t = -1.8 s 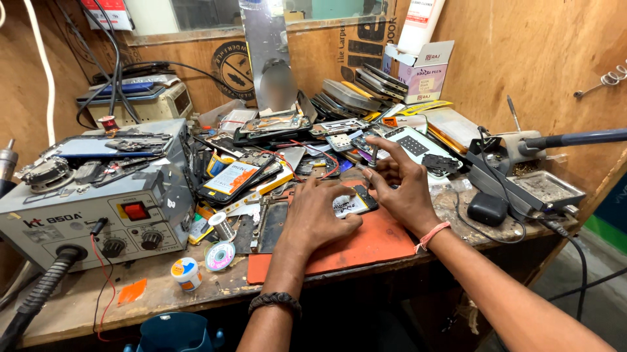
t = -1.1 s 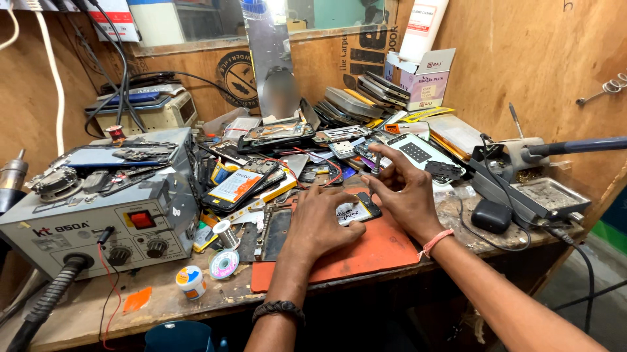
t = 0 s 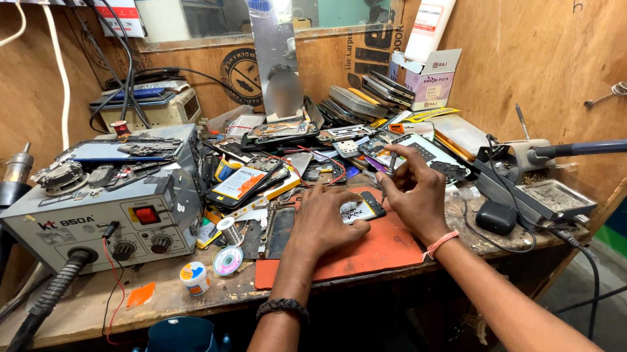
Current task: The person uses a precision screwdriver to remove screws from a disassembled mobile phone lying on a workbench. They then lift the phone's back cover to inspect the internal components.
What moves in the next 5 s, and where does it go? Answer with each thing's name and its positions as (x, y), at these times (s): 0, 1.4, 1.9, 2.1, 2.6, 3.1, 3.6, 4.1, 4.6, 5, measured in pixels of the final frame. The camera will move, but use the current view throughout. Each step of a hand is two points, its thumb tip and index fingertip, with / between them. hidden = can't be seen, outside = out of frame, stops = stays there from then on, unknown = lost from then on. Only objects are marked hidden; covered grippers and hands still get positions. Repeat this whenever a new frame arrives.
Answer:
right hand: (380, 177)/(386, 150) (372, 180)/(376, 149) (378, 184)/(383, 148) (376, 184)/(381, 149) (377, 186)/(379, 152) (375, 186)/(380, 154) (372, 184)/(374, 151) (394, 167)/(409, 142) (389, 171)/(400, 139) (388, 171)/(399, 139)

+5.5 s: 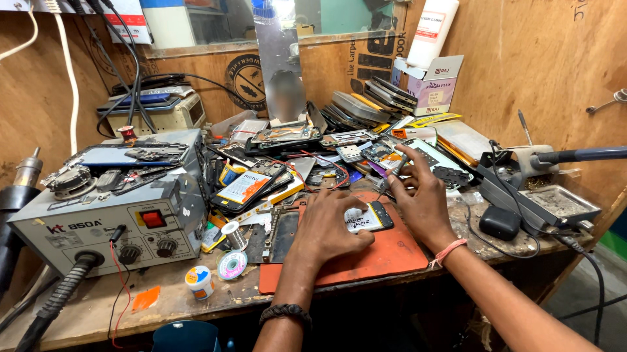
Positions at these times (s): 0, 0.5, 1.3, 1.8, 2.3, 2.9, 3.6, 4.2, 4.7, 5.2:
precision screwdriver: (394, 174) (385, 173) (384, 171) (382, 170) (381, 170) (381, 171) (381, 171) (384, 168) (384, 176) (435, 169)
left hand: (364, 237)/(359, 212) (363, 237)/(358, 211) (362, 237)/(358, 212) (362, 237)/(359, 212) (362, 238)/(358, 212) (362, 238)/(358, 212) (363, 239)/(360, 214) (363, 239)/(359, 213) (362, 230)/(357, 212) (355, 218)/(356, 211)
right hand: (389, 177)/(398, 147) (381, 181)/(384, 143) (379, 177)/(377, 143) (376, 180)/(376, 142) (375, 181)/(375, 144) (374, 180)/(375, 147) (371, 179)/(373, 149) (373, 175)/(390, 134) (384, 174)/(386, 158) (431, 173)/(439, 162)

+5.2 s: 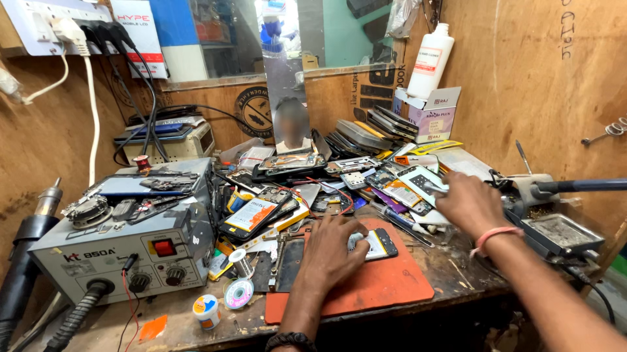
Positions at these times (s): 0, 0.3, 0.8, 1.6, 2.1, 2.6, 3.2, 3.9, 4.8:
precision screwdriver: (438, 194) (447, 193) (443, 191) (383, 215) (383, 227) (374, 238) (370, 233) (387, 236) (382, 206)
black plastic motherboard cover: (447, 200) (445, 199) (443, 200) (354, 210) (342, 220) (337, 232) (333, 235) (320, 218) (331, 229)
left hand: (360, 242)/(362, 236) (353, 239)/(360, 232) (353, 238)/(361, 232) (348, 214)/(344, 199) (335, 202)/(337, 198) (335, 208)/(335, 207) (324, 209)/(332, 212) (304, 207)/(306, 200) (317, 214)/(320, 208)
right hand: (434, 197)/(442, 187) (453, 214)/(453, 188) (454, 202)/(451, 187) (383, 222)/(371, 202) (373, 227)/(363, 213) (364, 247)/(360, 224) (359, 263)/(362, 223) (359, 250)/(365, 221) (369, 213)/(391, 225)

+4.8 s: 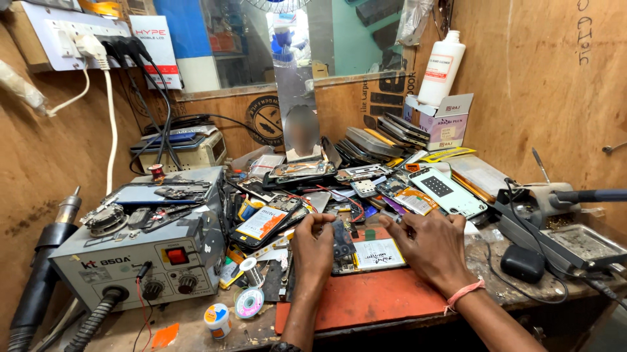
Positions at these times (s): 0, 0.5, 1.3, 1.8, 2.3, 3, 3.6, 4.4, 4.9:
precision screwdriver: (394, 218) (403, 227) (411, 228) hidden hidden (406, 229) (383, 250) (399, 220) (402, 225)
black plastic motherboard cover: (342, 242) (349, 246) (354, 256) (357, 258) (358, 251) (356, 253) (352, 264) stops
mint green phone back cover: (448, 193) (448, 193) (448, 193) (439, 189) (437, 189) (380, 200) (343, 225) (344, 216) (343, 214)
left hand: (327, 225)/(331, 220) (337, 230)/(341, 226) (346, 242)/(347, 237) (347, 242)/(348, 236) (375, 254)/(368, 232) (367, 249)/(362, 241) (321, 219)/(303, 213) (322, 224)/(300, 206) (326, 225)/(306, 206)
right hand: (380, 225)/(403, 238) (389, 228)/(406, 222) (414, 227)/(416, 222) (457, 220)/(462, 220) (464, 218)/(464, 215) (409, 223)/(410, 219) (395, 257)/(378, 244) (386, 223)/(387, 236) (388, 234)/(389, 230)

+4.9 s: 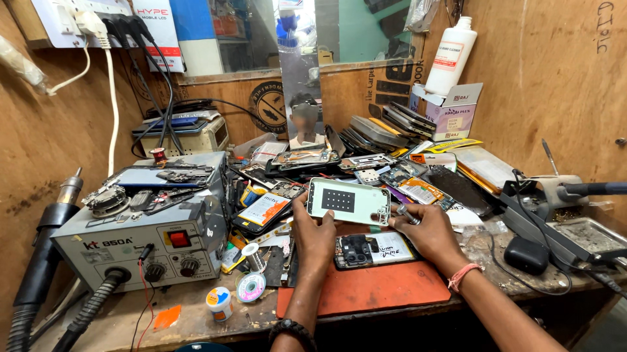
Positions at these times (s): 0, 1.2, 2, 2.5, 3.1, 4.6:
precision screwdriver: (407, 215) (414, 215) (434, 205) (429, 206) (438, 205) (403, 210)
black plastic motherboard cover: (354, 251) (354, 251) (354, 251) (354, 251) (367, 243) (363, 256)
mint green phone back cover: (349, 201) (358, 213) (369, 197) (366, 196) (383, 177) (429, 193)
left hand: (330, 213)/(310, 193) (325, 224)/(327, 210) (336, 208)/(324, 200) (333, 214)/(322, 200) (397, 256)/(380, 228) (348, 218)/(354, 214)
right hand: (392, 223)/(393, 220) (402, 219)/(396, 208) (410, 203)/(411, 192) (408, 205)/(406, 198) (420, 198)/(428, 195) (404, 222)/(413, 217)

